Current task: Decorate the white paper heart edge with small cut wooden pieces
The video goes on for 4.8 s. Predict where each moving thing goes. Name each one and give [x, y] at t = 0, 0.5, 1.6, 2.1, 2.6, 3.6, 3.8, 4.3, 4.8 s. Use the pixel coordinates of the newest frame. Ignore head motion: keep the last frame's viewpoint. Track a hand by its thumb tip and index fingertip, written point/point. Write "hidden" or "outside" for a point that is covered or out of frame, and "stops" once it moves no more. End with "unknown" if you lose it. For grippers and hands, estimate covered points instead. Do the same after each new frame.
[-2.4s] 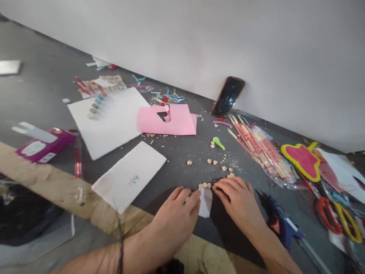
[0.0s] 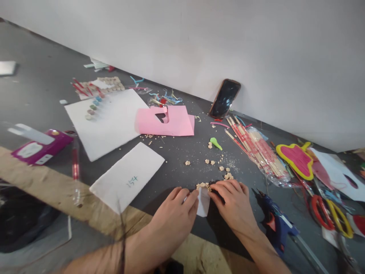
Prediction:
left hand: [194, 212]/[197, 200] [193, 210]/[198, 199] [192, 210]/[198, 199] [184, 207]/[198, 198] [191, 175]/[205, 173] [197, 183]/[200, 182] [198, 183]/[203, 182] [204, 184]/[206, 181] [215, 185]/[217, 181]
right hand: [212, 189]/[211, 188] [213, 191]/[211, 187] [212, 190]/[212, 188] [221, 194]/[220, 186] [243, 211]/[240, 208] [225, 179]/[222, 181] [233, 180]/[229, 181] [222, 186]/[220, 181] [232, 184]/[227, 184]

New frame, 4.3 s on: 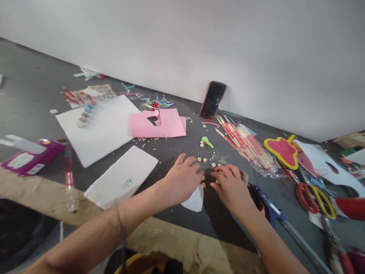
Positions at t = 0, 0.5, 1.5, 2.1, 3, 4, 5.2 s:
left hand: [196, 180]/[199, 177] [206, 180]/[208, 176] [220, 173]/[220, 177] [227, 178]/[230, 165] [214, 179]/[221, 168] [227, 165]/[229, 164] [235, 181]/[233, 179]
right hand: [214, 181]/[212, 177] [222, 177]/[219, 178] [276, 179]/[275, 181] [221, 177]/[217, 180] [217, 172]/[214, 174] [223, 169]/[220, 175] [257, 181]/[233, 173]

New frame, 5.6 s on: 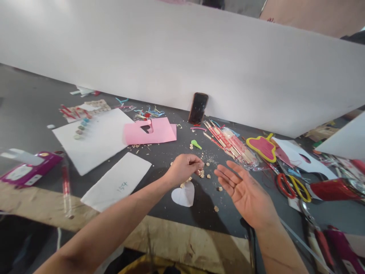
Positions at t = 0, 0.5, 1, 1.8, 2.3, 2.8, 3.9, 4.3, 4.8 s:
left hand: [202, 164]/[203, 169] [208, 169]/[208, 173] [206, 172]/[206, 175] [200, 170]/[204, 174] [185, 160]/[184, 164] [177, 181]/[183, 179] [176, 183]/[185, 179] [177, 187]/[186, 179] [178, 187]/[187, 180]
right hand: [245, 170]/[230, 162] [232, 173]/[225, 161] [207, 167]/[214, 183] unknown

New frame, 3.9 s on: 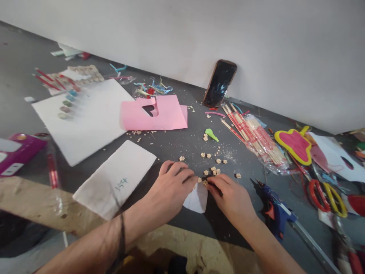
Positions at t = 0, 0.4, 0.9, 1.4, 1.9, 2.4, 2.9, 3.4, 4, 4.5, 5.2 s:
blue hot glue gun: [277, 209] [277, 209] [277, 209] [277, 209] [277, 209] [275, 210] [305, 215] [302, 214] stops
small wooden flower piece: hidden hidden hidden hidden hidden hidden [219, 177] [219, 177] [206, 173] [210, 189] [209, 188]
left hand: [187, 187]/[199, 181] [188, 191]/[200, 181] [189, 191]/[200, 183] [193, 191]/[203, 186] [197, 200]/[206, 195] [196, 207]/[206, 203] [193, 206]/[200, 202] [190, 198]/[197, 190] [192, 198]/[197, 190] [183, 190]/[194, 185] [184, 214]/[192, 207]
right hand: [209, 183]/[207, 181] [208, 182]/[205, 181] [219, 176]/[216, 173] [325, 232]/[316, 222] [281, 254]/[280, 236] [270, 228]/[296, 221] [308, 227]/[327, 222] [227, 181]/[224, 174] [210, 175]/[205, 170] [213, 191]/[210, 190] [213, 188]/[212, 187]

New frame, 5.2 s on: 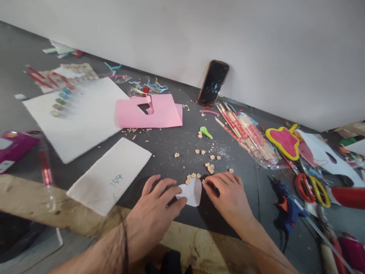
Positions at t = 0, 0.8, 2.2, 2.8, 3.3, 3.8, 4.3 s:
left hand: [179, 207]/[186, 200] [185, 218]/[187, 205] [184, 213]/[187, 205] stops

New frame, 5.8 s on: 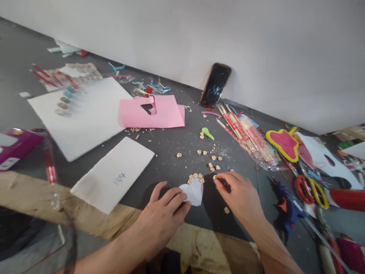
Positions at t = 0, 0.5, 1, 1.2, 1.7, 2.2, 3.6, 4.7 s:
small wooden flower piece: [215, 177] [204, 185] stops
small wooden flower piece: [226, 209] [226, 209] [226, 209] [226, 209] [226, 209] [226, 209] [205, 195] [205, 191]
right hand: [218, 179]/[217, 179] [207, 187]/[206, 186] [207, 188]/[207, 184] [207, 187]/[207, 185] [207, 187]/[207, 185] [247, 174]/[242, 171] [210, 197]/[207, 195] [209, 195]/[206, 194]

